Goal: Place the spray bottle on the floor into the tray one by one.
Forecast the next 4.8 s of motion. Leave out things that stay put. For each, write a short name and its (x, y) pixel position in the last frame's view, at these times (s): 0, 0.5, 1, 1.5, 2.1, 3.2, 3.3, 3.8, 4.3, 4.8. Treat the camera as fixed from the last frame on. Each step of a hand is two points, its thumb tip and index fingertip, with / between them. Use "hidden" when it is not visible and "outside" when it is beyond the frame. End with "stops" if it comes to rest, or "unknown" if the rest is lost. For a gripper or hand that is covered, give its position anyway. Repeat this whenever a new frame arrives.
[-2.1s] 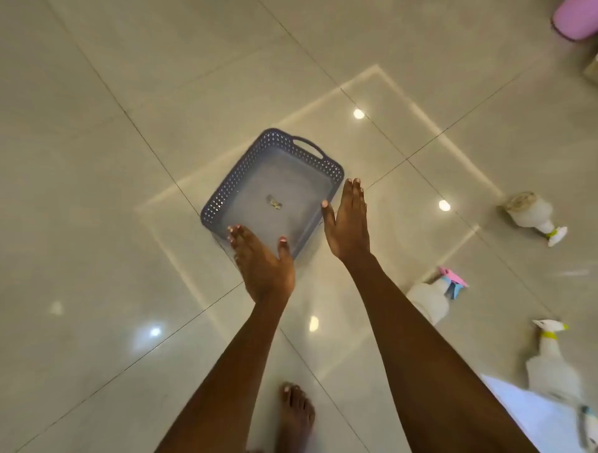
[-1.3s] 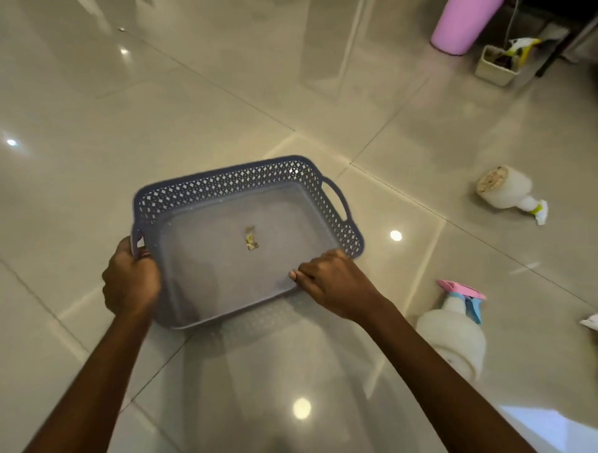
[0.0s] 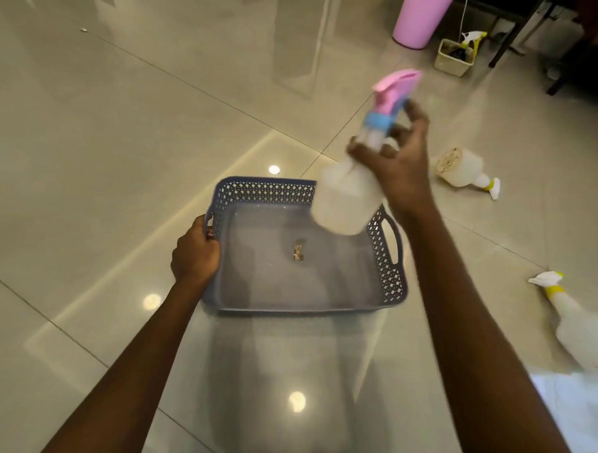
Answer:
grey perforated plastic tray: (301, 248) (316, 261) (349, 269) (418, 281) (437, 269) (445, 261) (445, 251) (444, 238) (446, 234) (449, 237)
spray bottle with pink head and blue collar: (357, 177) (262, 207) (300, 215) (373, 223) (394, 214) (404, 205) (406, 196) (403, 187) (408, 188) (411, 189)
spray bottle with white head and yellow nozzle: (577, 325) (577, 325) (577, 325) (577, 325) (578, 327) (442, 229) (441, 219) (444, 211) (451, 210) (452, 211)
spray bottle with all-white head and yellow collar: (465, 170) (465, 170) (465, 170) (465, 170) (465, 170) (465, 170) (465, 170) (465, 170) (459, 173) (512, 147)
left hand: (208, 231)/(208, 217) (228, 234)/(228, 222) (267, 245)/(267, 235) (336, 248)/(334, 237) (357, 234)/(354, 223) (370, 224)/(368, 216) (371, 215)/(370, 208) (375, 203)/(375, 193) (381, 205)/(380, 192) (380, 206)/(377, 194)
right hand: (337, 158)/(386, 113) (266, 213)/(279, 171) (361, 247)/(374, 204) (515, 283)/(529, 281) (562, 312)/(577, 300) (452, 225)/(463, 206) (450, 216)/(459, 197) (502, 180)/(499, 167) (487, 191)/(489, 176) (538, 162)/(550, 150)

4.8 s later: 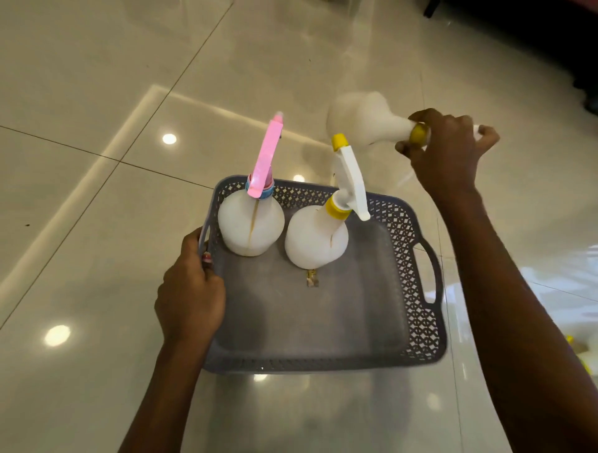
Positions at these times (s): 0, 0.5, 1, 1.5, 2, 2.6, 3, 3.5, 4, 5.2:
grey perforated plastic tray: (316, 280) (320, 283) (336, 289) (362, 301) (369, 307) (371, 306) (381, 310) (395, 335) (423, 364) (433, 385)
spray bottle with pink head and blue collar: (252, 214) (254, 215) (280, 218) (315, 226) (322, 231) (325, 231) (330, 233) (352, 252) (382, 280) (384, 301)
spray bottle with white head and yellow nozzle: (320, 230) (327, 238) (353, 245) (390, 261) (398, 267) (402, 270) (417, 270) (435, 305) (473, 350) (487, 374)
spray bottle with all-white head and yellow collar: (378, 121) (397, 244) (418, 257) (430, 270) (438, 275) (442, 269) (446, 280) (466, 309) (499, 348) (542, 362)
spray bottle with blue nozzle and yellow trigger: (585, 355) (585, 355) (585, 355) outside outside (498, 347) (357, 322) (347, 321) (371, 345) (374, 364)
spray bottle with green trigger and collar: outside outside outside outside outside outside outside outside outside (484, 445)
left hand: (205, 259)/(202, 234) (206, 260)/(206, 236) (234, 260)/(235, 237) (273, 260)/(272, 239) (276, 263)/(278, 238) (280, 261)/(278, 239) (282, 265)/(283, 242) (301, 286)/(304, 259) (328, 311)/(331, 282) (333, 335)/(335, 305)
right hand: (413, 140)/(426, 119) (429, 215)/(416, 203) (438, 243)/(438, 213) (586, 388)/(574, 365) outside/(589, 357) (565, 356)/(578, 320) (377, 317)/(381, 286) (588, 429)/(575, 411) outside (520, 446)/(516, 393)

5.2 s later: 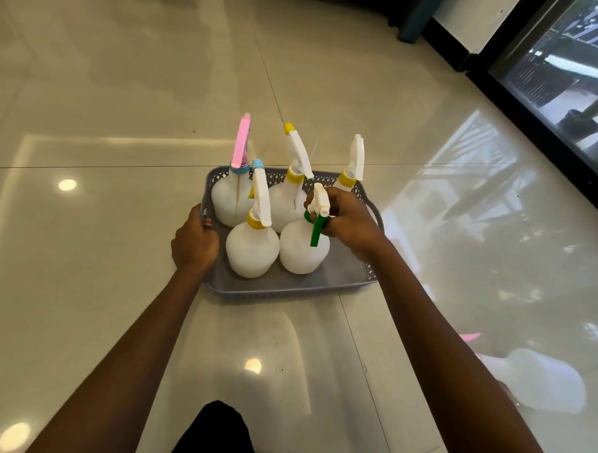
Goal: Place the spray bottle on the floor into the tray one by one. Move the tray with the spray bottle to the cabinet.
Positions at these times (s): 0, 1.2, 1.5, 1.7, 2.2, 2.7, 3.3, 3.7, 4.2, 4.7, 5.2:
grey perforated plastic tray: (289, 234) (291, 235) (290, 233) (289, 234) (290, 234) (291, 234) (292, 233) (294, 231) (278, 223) (252, 151) hidden
spray bottle with pink head and blue collar: (234, 191) (228, 190) (228, 189) (229, 189) (229, 189) (228, 188) (229, 190) (229, 190) (216, 177) (115, 62) hidden
spray bottle with white head and yellow nozzle: (290, 196) (284, 197) (283, 195) (283, 196) (284, 197) (283, 196) (284, 196) (285, 197) (272, 187) (233, 78) hidden
spray bottle with all-white head and yellow collar: (343, 190) (334, 204) (334, 203) (333, 203) (335, 203) (336, 203) (336, 201) (335, 199) (325, 190) (330, 80) hidden
spray bottle with blue nozzle and yellow trigger: (253, 242) (238, 241) (238, 240) (238, 241) (239, 240) (239, 241) (239, 241) (240, 241) (223, 234) (124, 182) hidden
spray bottle with green trigger and collar: (306, 239) (293, 240) (293, 239) (293, 240) (293, 240) (294, 241) (294, 241) (293, 241) (280, 233) (253, 163) hidden
spray bottle with blue head and pink collar: (533, 377) (528, 369) (530, 374) (498, 342) (431, 266) (353, 248) (350, 244) (349, 242) (337, 232) (386, 123) hidden
left hand: (203, 223)/(203, 207) (202, 224)/(200, 206) (201, 223)/(198, 207) (202, 224)/(198, 208) (202, 224)/(199, 207) (201, 227)/(200, 208) (201, 227)/(199, 206) (201, 226)/(202, 207) (182, 208)/(184, 189) (57, 157)/(40, 97) unknown
right hand: (318, 226)/(310, 201) (462, 340)/(461, 328) (456, 349)/(450, 325) (428, 333)/(422, 303) (448, 231)/(463, 187) (369, 224)/(371, 185) (377, 224)/(379, 197) (377, 219)/(374, 219) (361, 220)/(361, 211) (400, 146)/(394, 110) unknown

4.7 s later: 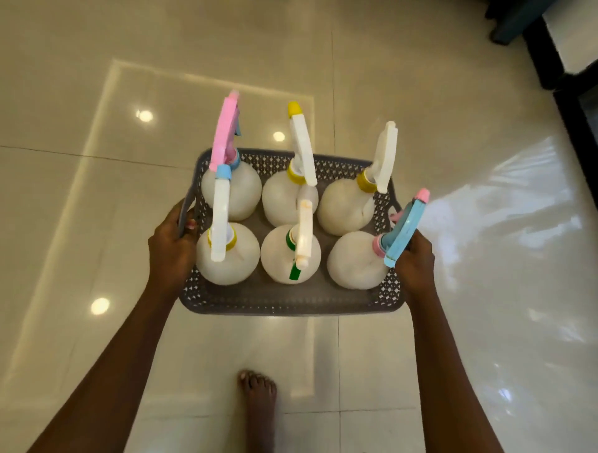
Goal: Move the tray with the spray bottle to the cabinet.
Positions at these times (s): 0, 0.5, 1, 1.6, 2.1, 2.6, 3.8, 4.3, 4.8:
grey perforated plastic tray: (292, 236) (159, 209) hidden hidden hidden hidden hidden hidden hidden
spray bottle with pink head and blue collar: (231, 181) outside hidden hidden hidden hidden hidden hidden hidden
spray bottle with white head and yellow nozzle: (291, 191) outside hidden hidden hidden hidden hidden hidden hidden
spray bottle with all-white head and yellow collar: (349, 201) (231, 20) hidden hidden hidden hidden hidden hidden hidden
spray bottle with blue nozzle and yellow trigger: (227, 248) outside hidden hidden hidden hidden hidden hidden hidden
spray bottle with green trigger and collar: (291, 250) (128, 236) hidden hidden hidden hidden hidden hidden hidden
spray bottle with blue head and pink collar: (361, 257) (322, 198) hidden hidden hidden hidden hidden hidden hidden
left hand: (198, 228)/(194, 195) outside unknown
right hand: (388, 241)/(387, 221) (367, 114)/(355, 63) unknown

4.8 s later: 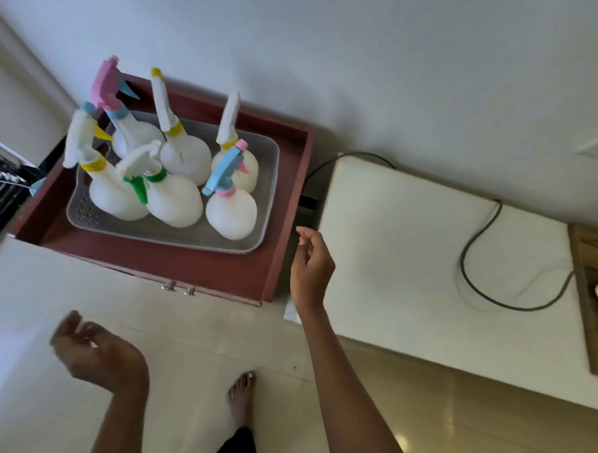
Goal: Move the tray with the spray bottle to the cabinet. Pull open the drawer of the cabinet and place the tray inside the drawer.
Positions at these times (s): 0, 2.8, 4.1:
grey perforated plastic tray: (178, 183) (178, 183) (189, 196)
left hand: (252, 362)/(244, 331) outside (184, 257)/(170, 251)
right hand: (306, 240)/(298, 229) (338, 387)/(325, 382) (278, 213)/(277, 202)

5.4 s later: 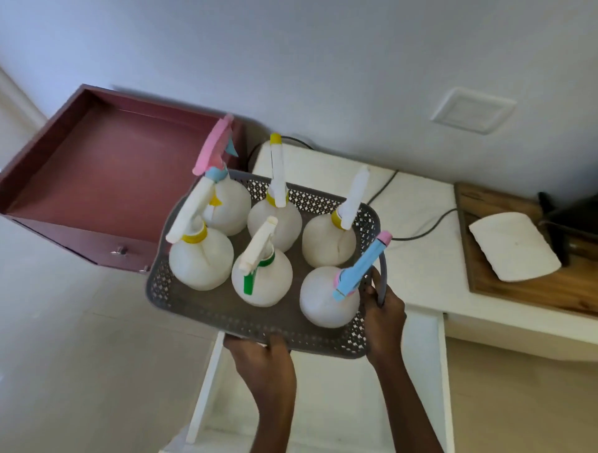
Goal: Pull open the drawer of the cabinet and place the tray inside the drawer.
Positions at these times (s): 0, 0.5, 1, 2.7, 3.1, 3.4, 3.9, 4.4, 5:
grey perforated plastic tray: (267, 265) (298, 322) (322, 365) (311, 356) stops
spray bottle with pink head and blue collar: (223, 197) (262, 262) (289, 307) (280, 318) stops
spray bottle with white head and yellow nozzle: (275, 219) (305, 281) (327, 327) (315, 334) stops
spray bottle with all-white head and yellow collar: (331, 235) (351, 297) (367, 346) (344, 342) stops
spray bottle with blue nozzle and yellow trigger: (200, 252) (245, 315) (277, 360) (283, 350) (289, 344) (283, 347) (286, 348) (280, 362) (280, 365)
spray bottle with green trigger and collar: (262, 273) (294, 333) (318, 379) (308, 372) (313, 369) stops
spray bottle with blue head and pink collar: (332, 293) (351, 353) (367, 401) (344, 383) stops

